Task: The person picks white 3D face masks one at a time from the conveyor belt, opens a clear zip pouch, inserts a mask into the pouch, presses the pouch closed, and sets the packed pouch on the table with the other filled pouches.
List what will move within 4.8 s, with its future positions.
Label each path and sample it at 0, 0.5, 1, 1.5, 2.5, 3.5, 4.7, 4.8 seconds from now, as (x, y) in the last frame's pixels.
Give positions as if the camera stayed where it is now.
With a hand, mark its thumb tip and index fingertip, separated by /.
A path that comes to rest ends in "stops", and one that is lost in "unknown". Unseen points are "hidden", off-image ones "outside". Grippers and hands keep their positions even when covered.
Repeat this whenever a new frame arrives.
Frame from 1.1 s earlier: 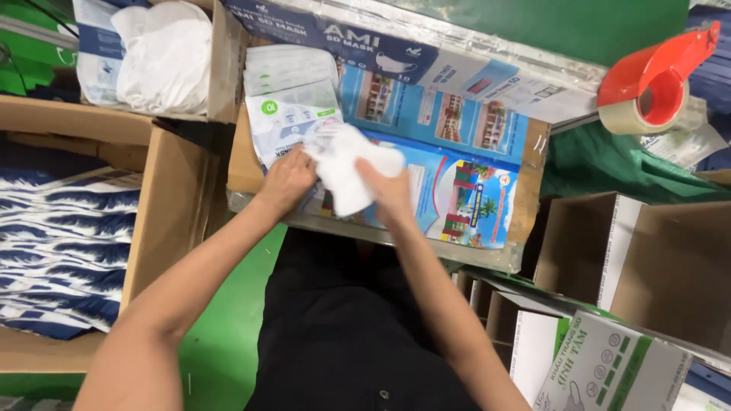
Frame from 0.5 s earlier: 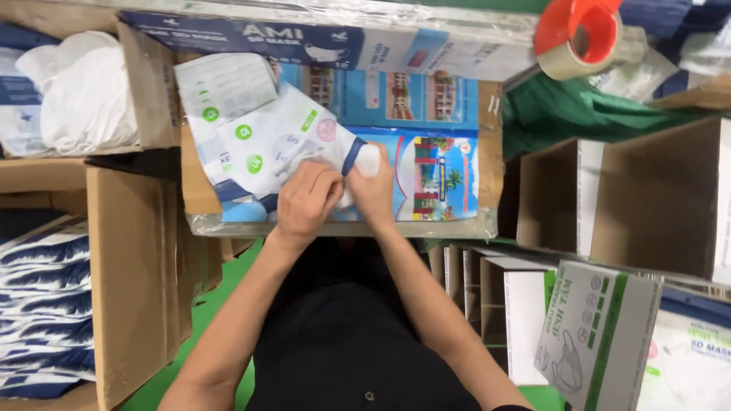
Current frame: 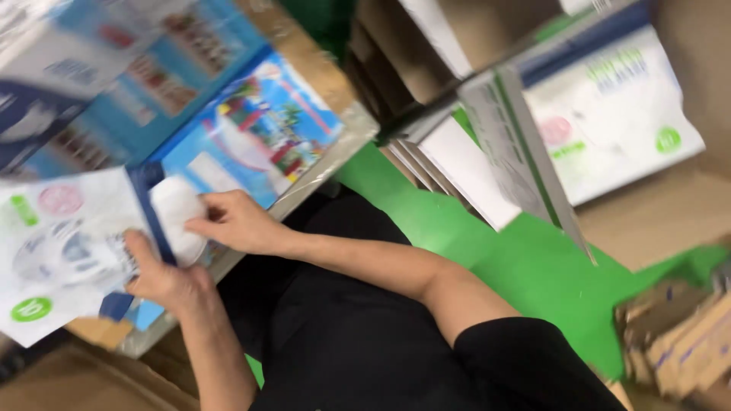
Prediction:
white 3D face mask bunch: (171, 217) (213, 207) hidden hidden hidden hidden hidden hidden
clear zip pouch with navy strip: (78, 245) (190, 210) (245, 208) (210, 144) stops
white 3D face mask bunch: hidden hidden hidden outside (82, 240) (111, 180) (145, 179) (176, 144)
clear zip pouch with navy strip: (92, 257) (92, 257) (92, 257) (92, 257) (92, 257) (117, 242) (9, 296) (69, 202)
left hand: (138, 231)/(116, 222) (185, 219)/(174, 193) (179, 221)/(173, 230) (185, 244)/(125, 218) (128, 219)/(66, 203) (160, 237)/(154, 235) (118, 291)/(102, 302) (85, 303)/(30, 332)
right hand: (192, 215)/(194, 207) (237, 219)/(228, 210) (245, 145)/(216, 106) outside (141, 205)/(40, 139) (150, 173)/(146, 155) (161, 186)/(155, 176) (170, 159)/(171, 137)

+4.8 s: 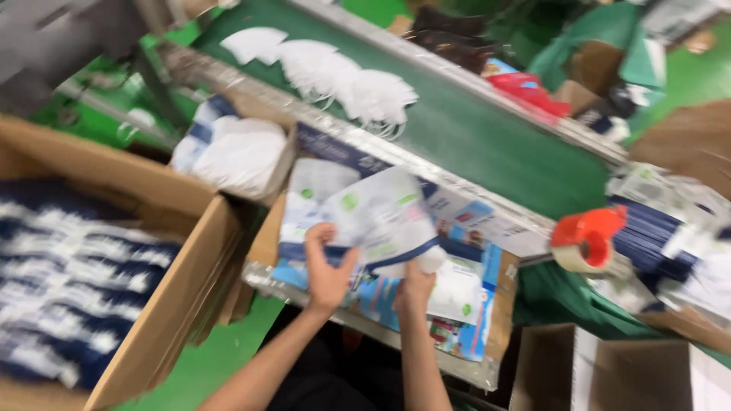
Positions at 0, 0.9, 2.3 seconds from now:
clear zip pouch with navy strip: (386, 219) (416, 295) (431, 262)
white 3D face mask bunch: (378, 97) (378, 97) (381, 119)
left hand: (355, 249)/(332, 227) (409, 288)/(412, 277) (363, 207)/(357, 176)
right hand: (406, 254)/(413, 249) (402, 297)/(402, 287) (387, 134)/(404, 127)

